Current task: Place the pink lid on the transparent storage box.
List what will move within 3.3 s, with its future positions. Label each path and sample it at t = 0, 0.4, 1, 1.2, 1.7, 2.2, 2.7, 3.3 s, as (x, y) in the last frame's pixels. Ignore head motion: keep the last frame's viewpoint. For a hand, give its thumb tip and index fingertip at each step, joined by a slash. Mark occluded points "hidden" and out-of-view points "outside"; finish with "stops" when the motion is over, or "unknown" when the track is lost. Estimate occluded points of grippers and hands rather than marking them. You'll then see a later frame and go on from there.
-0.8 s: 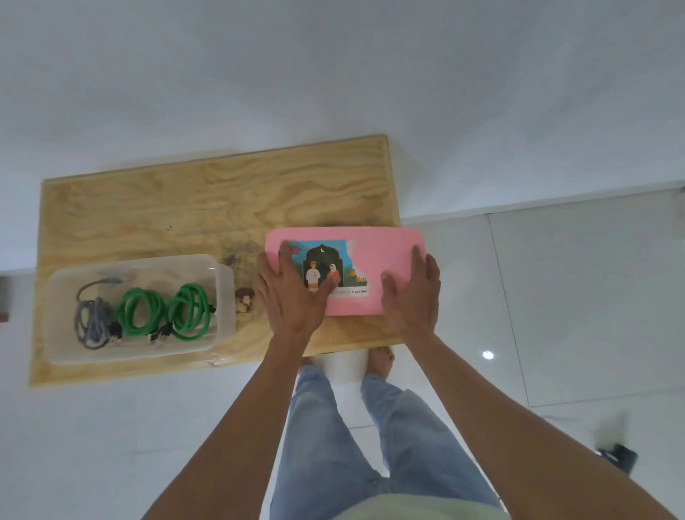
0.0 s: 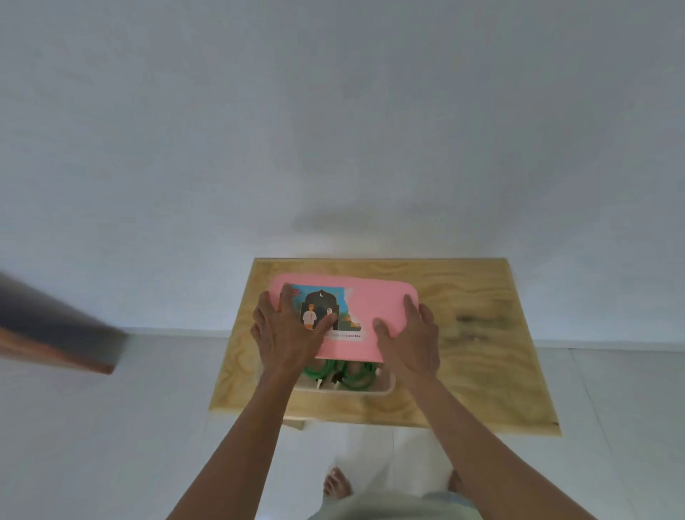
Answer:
pink lid with picture sticker: (342, 318) (321, 350) (324, 350) (324, 349) (326, 350) (327, 347) (340, 275) (343, 266)
left hand: (335, 314)/(287, 285) (311, 349)/(272, 323) (313, 352)/(277, 325) (312, 350)/(276, 313) (310, 346)/(280, 316) (306, 347)/(285, 325) (322, 276)/(303, 260) (323, 262)/(310, 246)
right hand: (382, 318)/(412, 294) (351, 350)/(383, 326) (355, 354)/(386, 329) (354, 352)/(382, 327) (353, 352)/(382, 327) (358, 351)/(380, 336) (370, 275)/(386, 264) (371, 263)/(384, 246)

